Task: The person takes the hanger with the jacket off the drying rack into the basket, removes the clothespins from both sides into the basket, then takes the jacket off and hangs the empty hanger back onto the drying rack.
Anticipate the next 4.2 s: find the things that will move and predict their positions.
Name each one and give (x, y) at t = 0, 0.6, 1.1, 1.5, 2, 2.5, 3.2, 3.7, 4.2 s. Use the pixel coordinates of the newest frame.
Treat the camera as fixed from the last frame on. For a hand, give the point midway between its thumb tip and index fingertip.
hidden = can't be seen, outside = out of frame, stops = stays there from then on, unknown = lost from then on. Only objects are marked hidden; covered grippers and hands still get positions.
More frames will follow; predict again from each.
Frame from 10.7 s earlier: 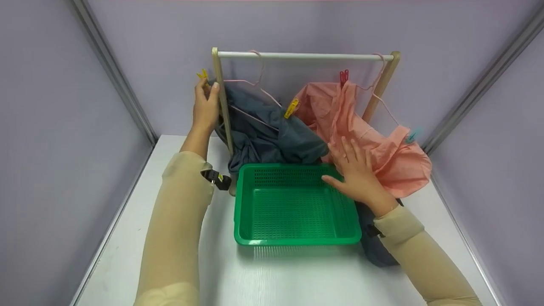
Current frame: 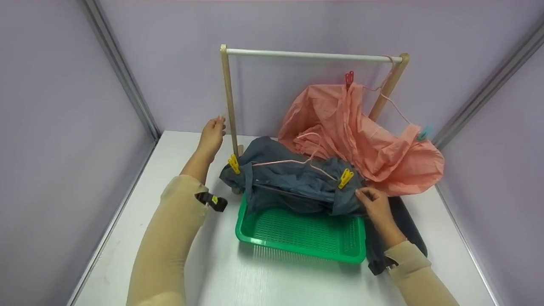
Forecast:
pink wire hanger: (304, 165) (305, 170) (305, 173) stops
yellow clothespin: (346, 178) (346, 182) (346, 185) (346, 185) (346, 186) (346, 188) stops
yellow clothespin: (234, 164) (233, 166) (231, 170) (230, 172) (229, 175) stops
left hand: (222, 118) (225, 154) (225, 173) (229, 176) (228, 181) stops
right hand: (355, 193) (356, 197) (356, 199) (356, 198) (356, 198) (354, 187) (347, 184) (349, 187) (351, 189)

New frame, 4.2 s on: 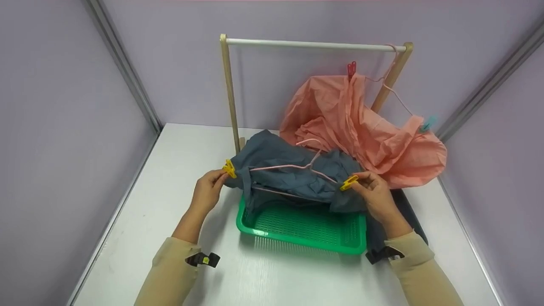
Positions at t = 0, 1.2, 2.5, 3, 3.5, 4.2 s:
yellow clothespin: (349, 182) (380, 178) (386, 202) (383, 207) (381, 209) (380, 212)
right hand: (351, 181) (383, 176) (384, 198) (378, 207) stops

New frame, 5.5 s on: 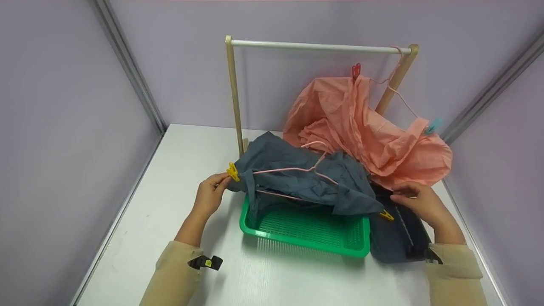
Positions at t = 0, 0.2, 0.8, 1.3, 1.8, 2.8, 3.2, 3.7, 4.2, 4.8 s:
right hand: (392, 192) (387, 187) (355, 178) (315, 180) (277, 178) (234, 162) (230, 165) (226, 170) (221, 175) (223, 171)

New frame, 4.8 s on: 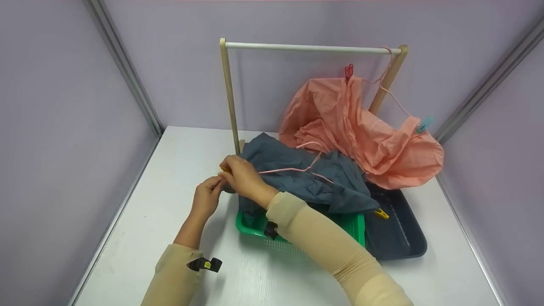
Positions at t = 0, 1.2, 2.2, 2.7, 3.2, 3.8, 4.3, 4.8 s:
yellow clothespin: (224, 173) (236, 165) (291, 161) (332, 163) (367, 171) (394, 189) (392, 200) (387, 218)
right hand: (219, 171) (230, 166) (286, 163) (328, 165) (364, 171) (391, 185) (388, 195) (377, 213)

